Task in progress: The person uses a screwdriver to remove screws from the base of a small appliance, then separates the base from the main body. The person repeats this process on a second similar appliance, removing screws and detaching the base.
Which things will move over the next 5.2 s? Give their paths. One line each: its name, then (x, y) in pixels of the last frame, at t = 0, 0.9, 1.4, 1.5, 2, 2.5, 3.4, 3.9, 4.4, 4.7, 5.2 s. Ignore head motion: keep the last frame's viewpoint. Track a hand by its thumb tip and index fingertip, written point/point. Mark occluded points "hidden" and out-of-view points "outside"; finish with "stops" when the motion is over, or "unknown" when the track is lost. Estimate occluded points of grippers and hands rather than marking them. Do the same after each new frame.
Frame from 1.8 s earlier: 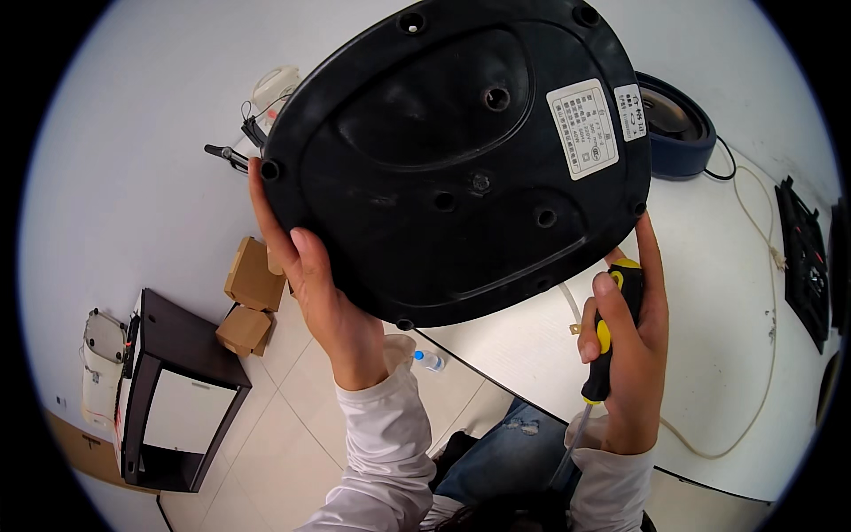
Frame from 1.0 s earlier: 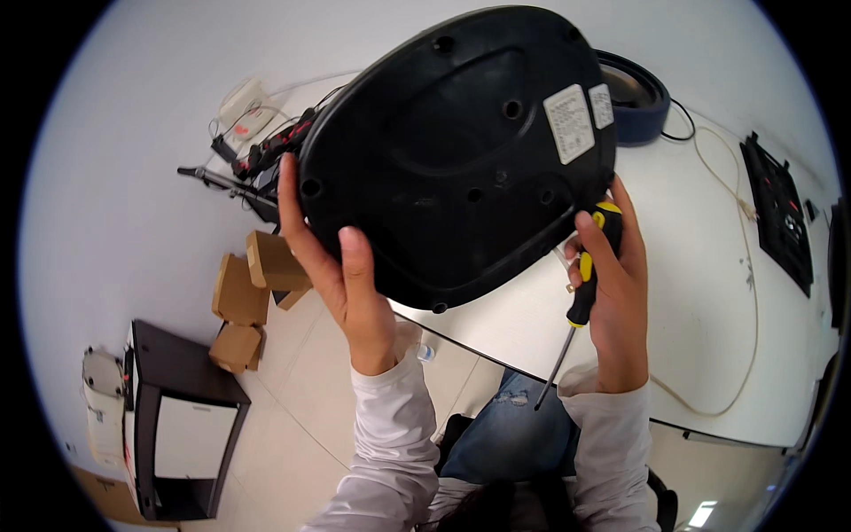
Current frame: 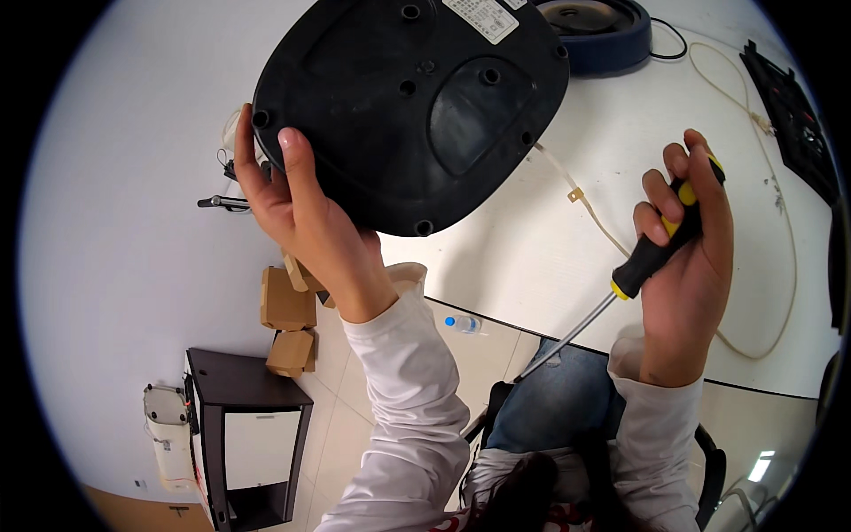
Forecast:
black and yellow screwdriver: (638, 266) (675, 324) hidden hidden hidden hidden (639, 327) (635, 281) (631, 289) stops
black plastic base plate: (412, 86) (586, 158) (661, 165) (669, 165) (681, 174) (673, 161) (642, 150) (610, 154) stops
white fan body: (355, 117) (499, 136) (488, 164) (489, 158) (484, 146) (498, 147) (521, 137) (527, 116) (532, 96) stops
left hand: (287, 124)/(255, 109) (578, 233)/(553, 195) (581, 271)/(572, 218) (590, 285)/(583, 227) (538, 263)/(595, 226) (617, 274)/(590, 225) (638, 234)/(589, 148) (608, 184)/(603, 187) (602, 173)/(601, 178) (613, 175)/(604, 168) (608, 172)/(602, 168)
right hand: (710, 166)/(682, 131) (707, 223)/(682, 189) (691, 269)/(692, 240) (688, 267)/(689, 240) (670, 279)/(675, 247) (667, 246)/(668, 225) (659, 229)/(656, 197) (635, 188)/(622, 174) (635, 197)/(619, 180) (637, 209)/(619, 182) (629, 214)/(613, 182)

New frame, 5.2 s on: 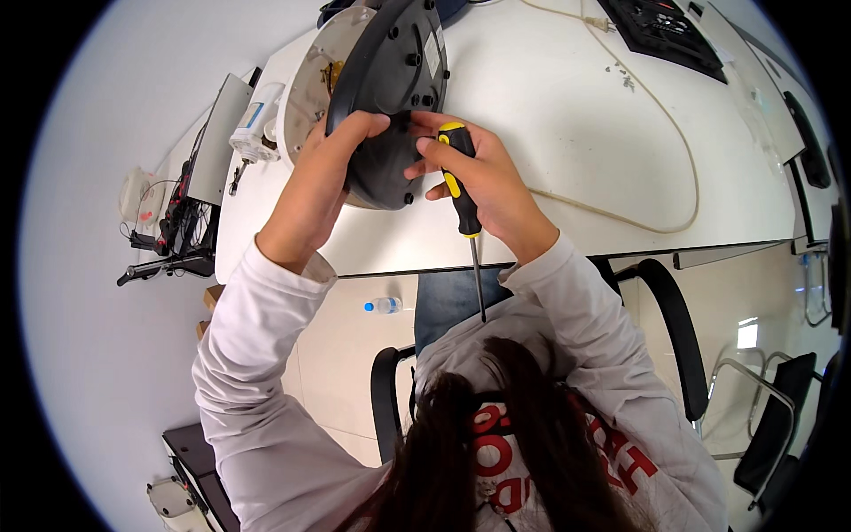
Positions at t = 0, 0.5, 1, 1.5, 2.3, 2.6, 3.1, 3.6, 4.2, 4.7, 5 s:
black and yellow screwdriver: (465, 210) (494, 202) (541, 177) (575, 107) (589, 118) (628, 132) hidden hidden hidden (641, 166) (608, 169)
black plastic base plate: (387, 100) (390, 100) (392, 97) (392, 101) (383, 93) (372, 86) (380, 79) (388, 78) (397, 79) (372, 88) (414, 98)
left hand: (376, 115)/(388, 114) (376, 119)/(389, 115) (372, 117)/(381, 106) (369, 118)/(387, 112) (383, 134)/(378, 117) (372, 150)/(374, 114) (377, 164)/(386, 139) (373, 160)/(404, 150) (375, 156)/(419, 156) (328, 181)/(364, 129) (320, 193)/(351, 151)
right hand: (424, 141)/(417, 122) (482, 116)/(470, 107) (585, 92)/(568, 95) (662, 102)/(655, 110) (664, 110)/(617, 111) (660, 128)/(635, 118) (666, 151)/(656, 137) (652, 158)/(650, 138) (662, 164)/(656, 142) (652, 166)/(655, 155) (649, 170)/(648, 157)

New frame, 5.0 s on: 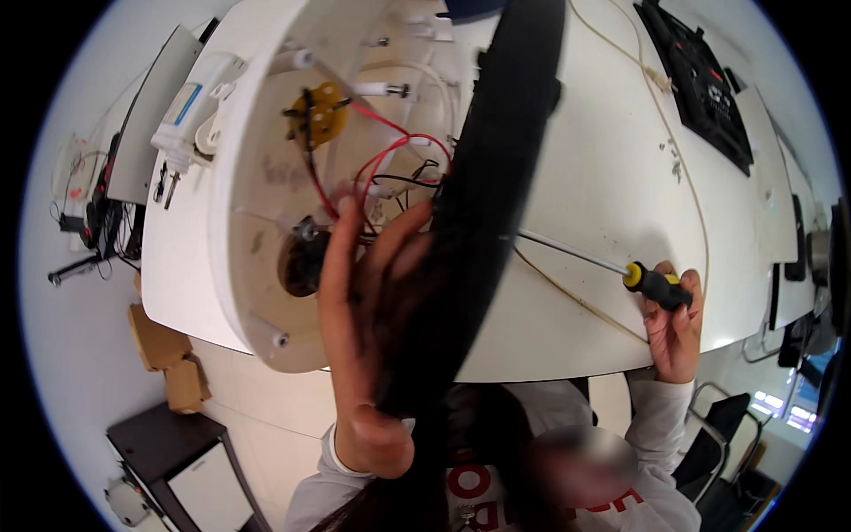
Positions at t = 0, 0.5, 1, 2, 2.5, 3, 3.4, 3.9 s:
black and yellow screwdriver: (637, 278) (627, 273) (685, 258) (666, 269) (606, 252) (643, 255) hidden hidden
black plastic base plate: (485, 199) (396, 187) (397, 166) (404, 156) (414, 164) (517, 207) (561, 226) (557, 233)
small metal screw: hidden (459, 207) (604, 167) hidden hidden hidden hidden hidden
left hand: (347, 460)/(335, 233) (275, 485)/(270, 333) (268, 444)/(276, 318) (390, 339)/(308, 273) (394, 349)/(300, 282) (470, 388)/(487, 281) (507, 414)/(517, 315) (493, 423)/(509, 309)
right hand: (682, 305)/(678, 277) (684, 308)/(681, 282) (723, 302)/(721, 285) (722, 324)/(713, 297) (670, 296)/(660, 269) (684, 282)/(673, 259) (683, 284)/(676, 258) (678, 287)/(675, 261)

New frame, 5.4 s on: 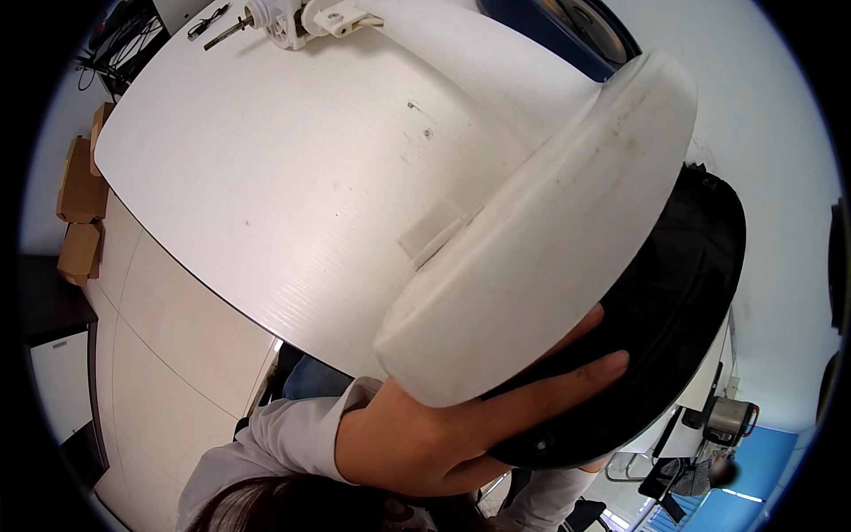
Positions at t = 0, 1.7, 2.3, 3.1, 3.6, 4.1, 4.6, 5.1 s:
black and yellow screwdriver: hidden (607, 334) (695, 377) (731, 266) (732, 255) (677, 341) (654, 294) (647, 291)
black plastic base plate: (654, 322) (619, 195) (616, 191) (607, 219) (584, 201) (485, 132) (458, 95) (479, 100)
left hand: (541, 448)/(607, 357) (602, 290)/(593, 235) (617, 286)/(588, 221) (605, 270)/(581, 179) (609, 259)/(585, 186) (550, 208)/(538, 183) (576, 178)/(575, 156) (653, 228)/(642, 187)
right hand: (615, 384)/(616, 362) (626, 378)/(627, 353) (752, 321)/(735, 294) (711, 248)/(719, 232) (715, 246)/(716, 211) (738, 318)/(707, 315) (687, 314)/(663, 295) (674, 308)/(651, 292)

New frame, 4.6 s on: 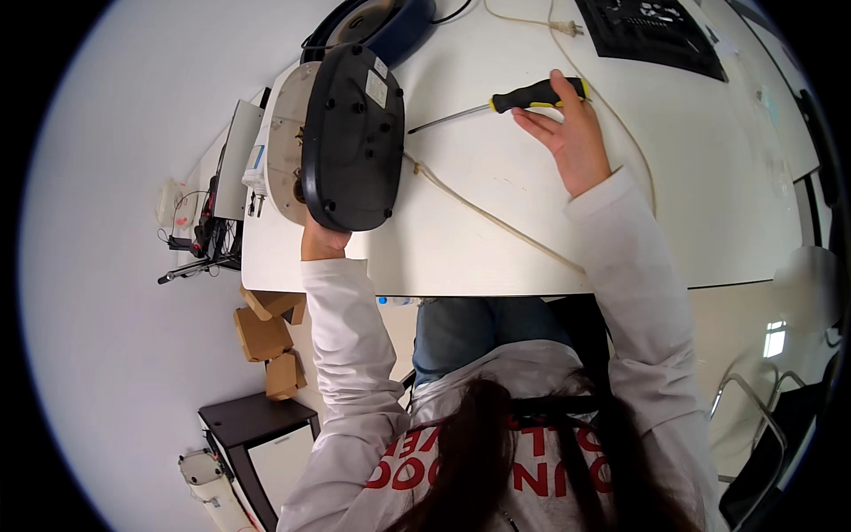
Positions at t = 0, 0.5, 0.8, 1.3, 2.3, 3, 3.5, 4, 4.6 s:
black and yellow screwdriver: (505, 101) (498, 106) (497, 105) (511, 101) (665, 129) (678, 140) (693, 151) (685, 146) (716, 160)
small metal screw: hidden hidden hidden (405, 119) (559, 90) (581, 92) (590, 93) (583, 92) hidden
left hand: (324, 154)/(346, 132) (324, 142)/(348, 113) (324, 141)/(348, 110) (323, 147)/(343, 118) (286, 185)/(264, 150) (578, 127)/(570, 93) (546, 129)/(532, 75) (584, 100)/(581, 94) (556, 94)/(556, 65)
right hand: (560, 71)/(545, 85) (550, 83)/(534, 96) (551, 83)/(535, 96) (570, 79)/(553, 92) (731, 148)/(710, 137) (736, 165)/(715, 152) (750, 180)/(727, 167) (744, 176)/(721, 163) (768, 203)/(746, 186)

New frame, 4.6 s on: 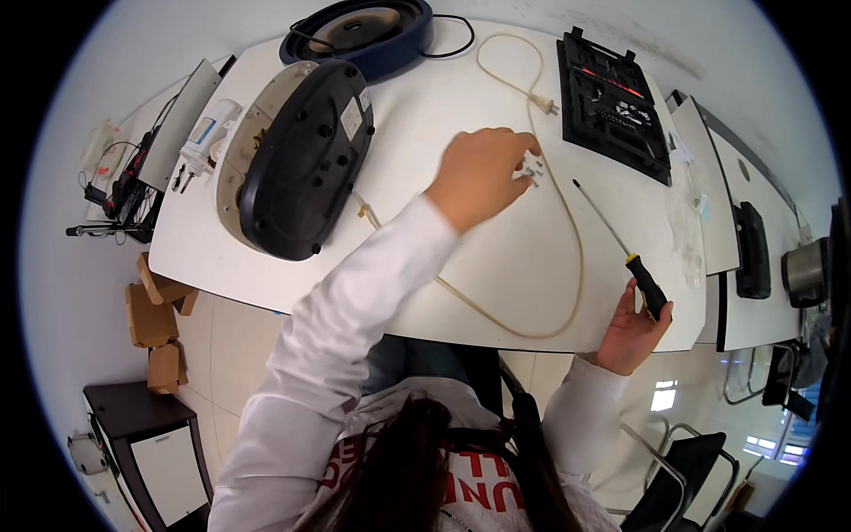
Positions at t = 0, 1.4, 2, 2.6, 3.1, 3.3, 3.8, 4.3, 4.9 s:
black and yellow screwdriver: (634, 263) (413, 286) (376, 305) (337, 330) (273, 350) (264, 358) (362, 338) (379, 338) (384, 339)
black plastic base plate: (307, 160) (176, 177) (174, 191) (175, 179) (183, 191) (192, 196) (254, 232) (261, 229) (252, 225)
white fan body: (245, 144) hidden hidden hidden hidden hidden (181, 198) (175, 198) (163, 176)
left hand: (518, 181)/(529, 156) (96, 237)/(103, 216) (93, 257)/(100, 231) (90, 232)/(100, 209) (97, 240)/(106, 221) (105, 246)/(111, 223) (188, 293)/(162, 263) (254, 312)/(221, 282) (239, 305)/(233, 278)
right hand: (673, 305)/(656, 288) (471, 373)/(512, 303) (412, 425)/(472, 374) (378, 435)/(426, 382) (305, 460)/(320, 420) (292, 464)/(307, 428) (380, 399)/(409, 361) (400, 391)/(417, 354) (406, 396)/(426, 353)

